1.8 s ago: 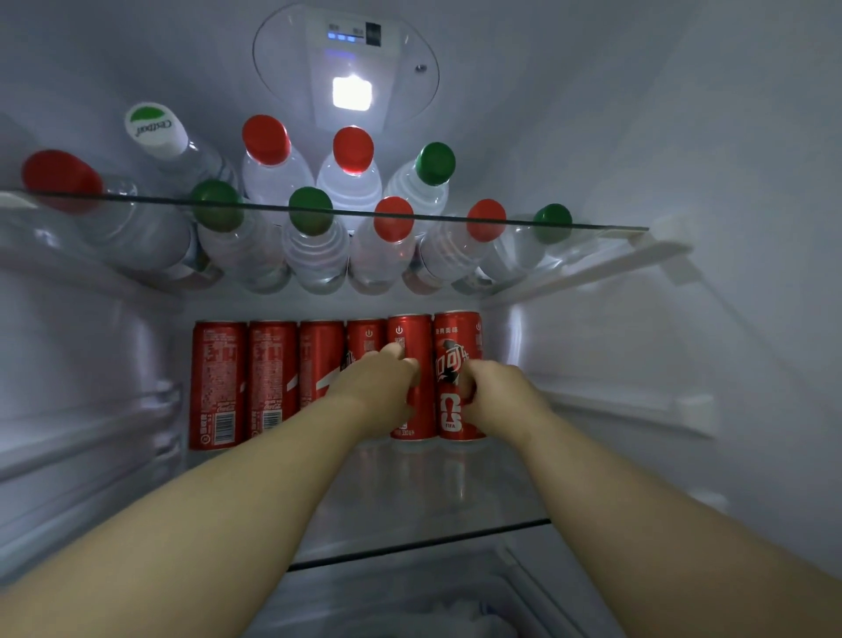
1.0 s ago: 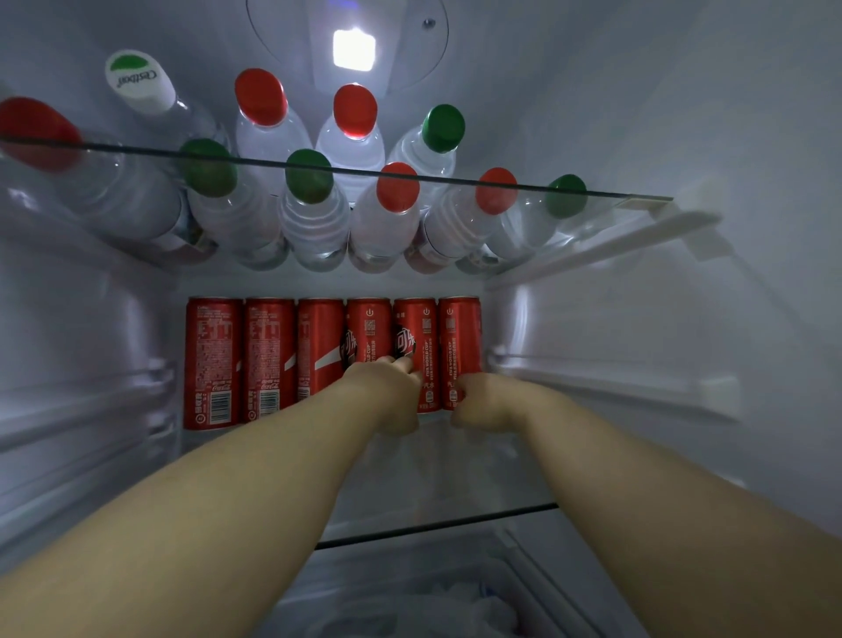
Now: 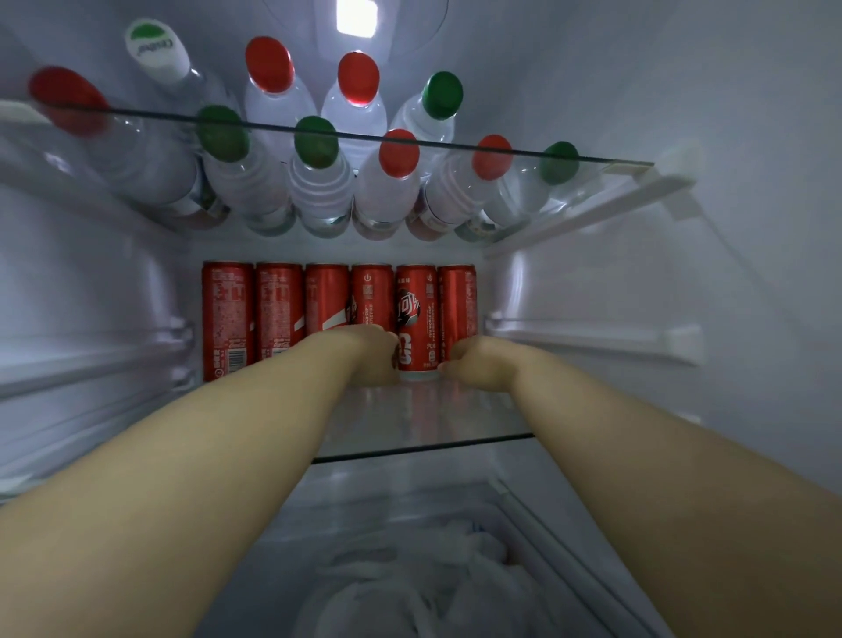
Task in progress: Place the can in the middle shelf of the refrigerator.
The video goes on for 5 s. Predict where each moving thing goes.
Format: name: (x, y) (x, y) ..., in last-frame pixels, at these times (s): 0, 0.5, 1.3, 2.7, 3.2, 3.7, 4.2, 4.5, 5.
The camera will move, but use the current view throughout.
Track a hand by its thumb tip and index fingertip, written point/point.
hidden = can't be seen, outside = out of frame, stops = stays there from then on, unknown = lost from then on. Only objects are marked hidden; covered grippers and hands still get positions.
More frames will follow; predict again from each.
left hand: (397, 370)/(393, 349) (380, 335)/(375, 325) outside unknown
right hand: (438, 367)/(442, 360) (439, 338)/(443, 327) outside unknown

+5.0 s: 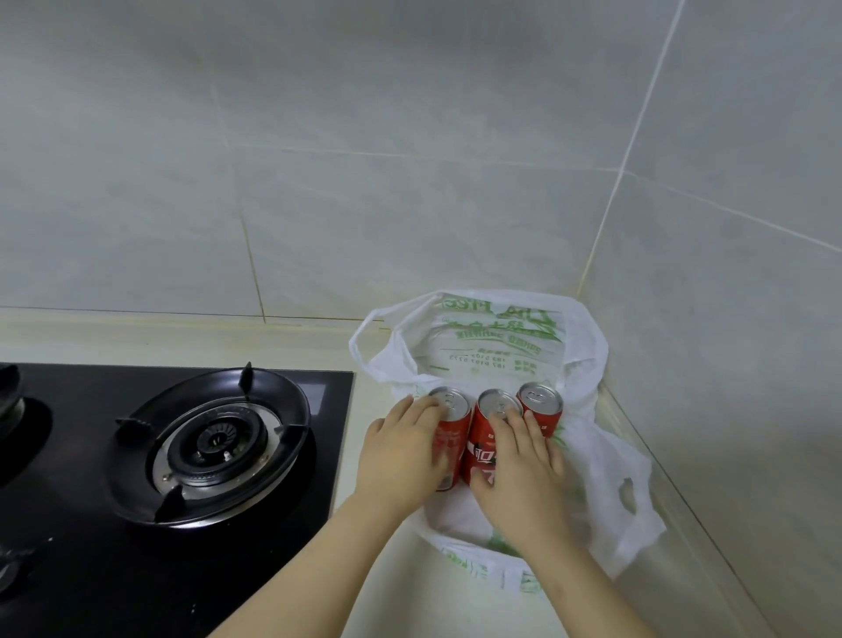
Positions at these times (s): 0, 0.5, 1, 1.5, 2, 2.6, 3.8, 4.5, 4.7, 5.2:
slim red Coca-Cola can: (447, 438) (445, 440) (448, 442) (448, 443) (444, 442) (407, 407) hidden hidden hidden hidden
slim red Coca-Cola can: (491, 438) (487, 452) (500, 464) (502, 464) (505, 466) (510, 417) hidden hidden hidden hidden
left hand: (452, 435)/(452, 398) (442, 432)/(440, 403) (463, 423)/(435, 376) (462, 449)/(439, 395) (469, 461)/(444, 407) (455, 422)/(410, 362) unknown
right hand: (473, 456)/(489, 399) (487, 461)/(504, 458) (491, 481)/(511, 433) (482, 458)/(507, 416) (474, 481)/(497, 431) (462, 439)/(510, 389) unknown

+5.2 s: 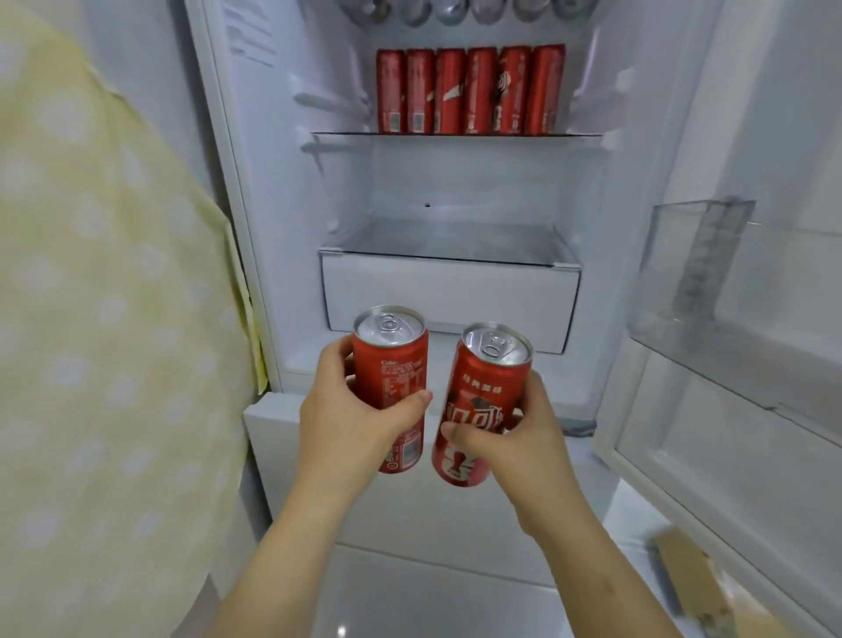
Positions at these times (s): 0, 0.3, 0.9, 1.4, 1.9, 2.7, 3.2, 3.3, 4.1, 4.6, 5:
slim red Coca-Cola can: (391, 388) (369, 304) (350, 148) (371, 52) (379, 70) (383, 79) (383, 81) (383, 83) (400, 96) (402, 96) (393, 95)
slim red Coca-Cola can: (480, 404) (438, 306) (385, 142) (410, 46) (416, 70) (417, 73) (420, 75) (421, 77) (425, 90) stops
left hand: (431, 391)/(375, 330) (402, 297)/(344, 245) (369, 138)/(331, 97) (388, 22)/outside (398, 43)/(362, 23) (393, 82)/(358, 58) (393, 94)/(366, 69) (389, 94)/(365, 75) (398, 108)/(389, 103) (412, 106)/(390, 89) (400, 105)/(382, 88)
right hand: (437, 430)/(483, 368) (405, 325)/(436, 270) (364, 152)/(404, 107) (385, 46)/(417, 6) (393, 66)/(422, 37) (402, 73)/(436, 45) (405, 79)/(434, 66) (406, 80)/(433, 71) (409, 100)/(435, 95) (413, 99)/(434, 98) (417, 103)/(432, 97)

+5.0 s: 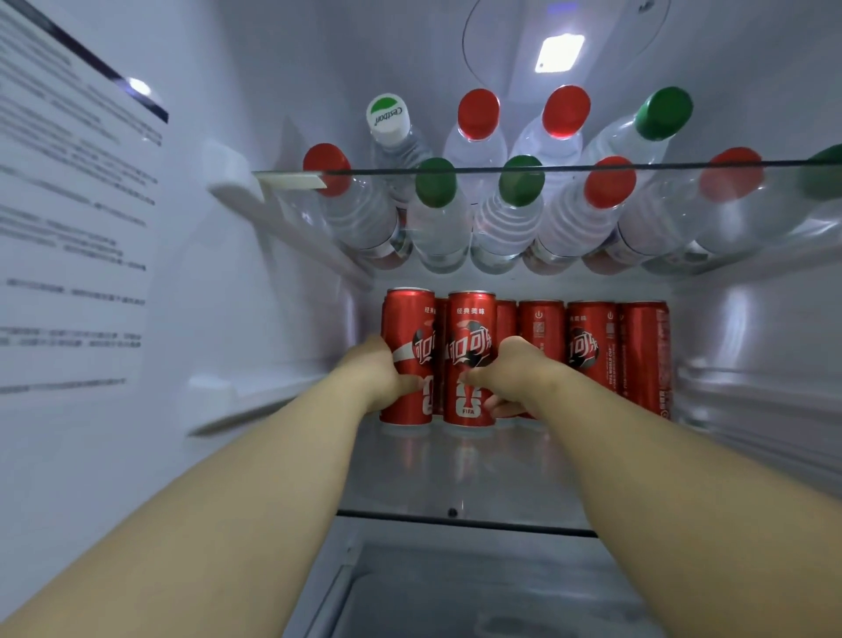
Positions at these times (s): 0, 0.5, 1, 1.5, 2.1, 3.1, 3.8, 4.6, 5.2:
slim red Coca-Cola can: (408, 357) (396, 356) (393, 355) (393, 355) (387, 349) (387, 349) hidden hidden hidden
slim red Coca-Cola can: (471, 358) (454, 358) (441, 357) (440, 358) (440, 358) (440, 358) hidden hidden hidden
left hand: (425, 378)/(392, 348) (397, 372)/(371, 342) (384, 363)/(362, 311) (404, 358)/(367, 323) (437, 420)/(417, 406) unknown
right hand: (456, 376)/(478, 366) (448, 377)/(458, 368) (434, 375)/(448, 364) (447, 369)/(457, 371) (504, 393)/(499, 374) unknown

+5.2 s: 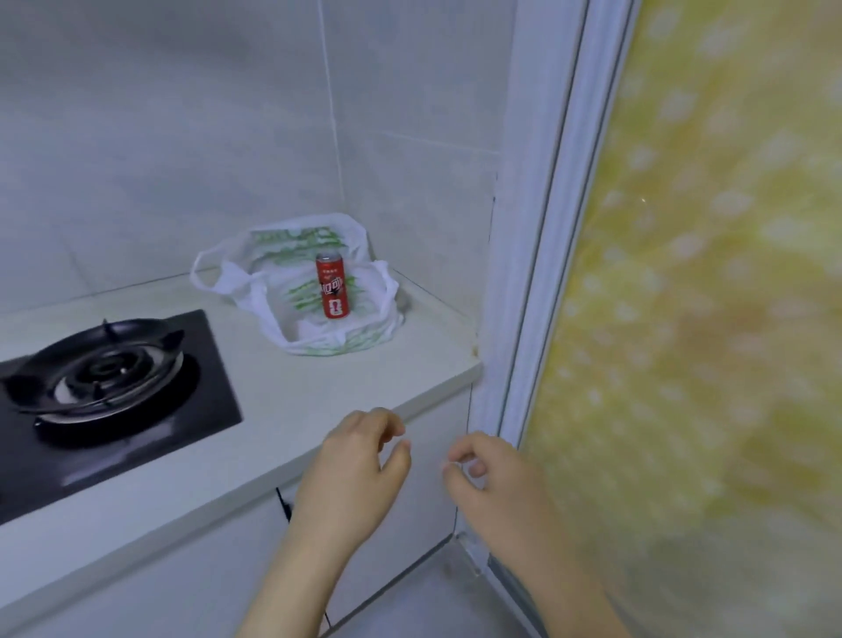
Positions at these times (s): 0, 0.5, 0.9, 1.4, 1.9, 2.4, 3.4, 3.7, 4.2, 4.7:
slim red Coca-Cola can: (333, 285) (333, 285) (333, 285) (333, 285) (339, 281) (341, 283) (581, 322) (825, 472) hidden hidden
left hand: (404, 431)/(406, 428) (388, 330)/(383, 320) (355, 305)/(353, 300) (336, 269)/(324, 255) (343, 274)/(333, 262) (349, 271)/(332, 256) (567, 270)/(567, 262) (797, 385)/(798, 371) unknown
right hand: (445, 455)/(444, 453) (421, 347)/(420, 348) (390, 314)/(392, 314) (374, 291)/(374, 295) (371, 281)/(368, 283) (371, 275)/(369, 275) (641, 320)/(629, 325) outside unknown

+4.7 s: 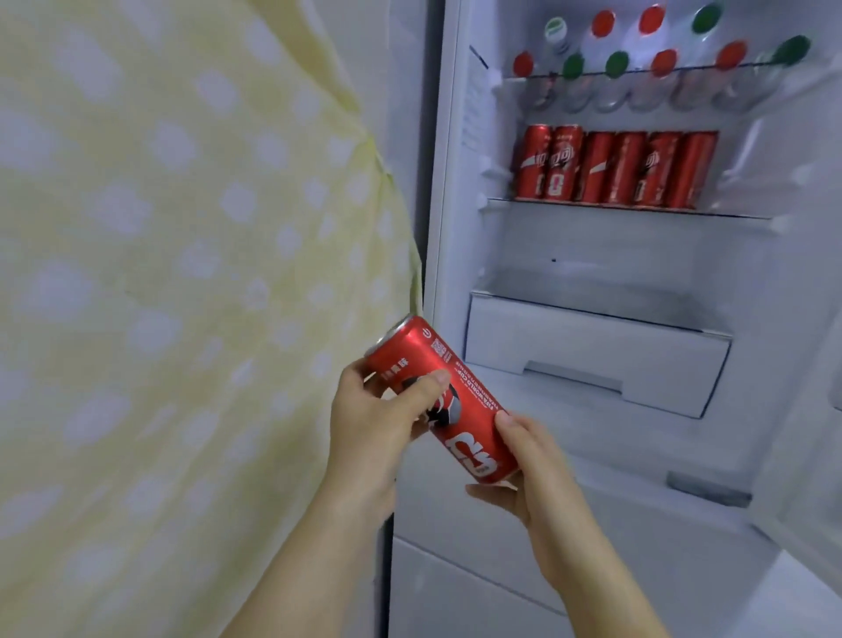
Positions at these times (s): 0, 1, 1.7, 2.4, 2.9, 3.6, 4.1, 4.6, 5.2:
slim red Coca-Cola can: (445, 400) (579, 208) (586, 154) (590, 164) stops
left hand: (443, 376)/(399, 348) (559, 170)/(572, 164) (549, 172)/(552, 171) (545, 185)/(544, 188) (546, 191)/(543, 193) (551, 190)/(545, 193) (551, 182)/(548, 181) (565, 164)/(568, 154) (576, 283)/(571, 278)
right hand: (491, 414)/(479, 414) (558, 225)/(579, 205) (565, 167)/(583, 156) (571, 178)/(591, 181) (571, 180)/(589, 183) (584, 187)/(580, 178) (577, 174)/(588, 159) (624, 168)/(636, 151) (598, 297)/(603, 289)

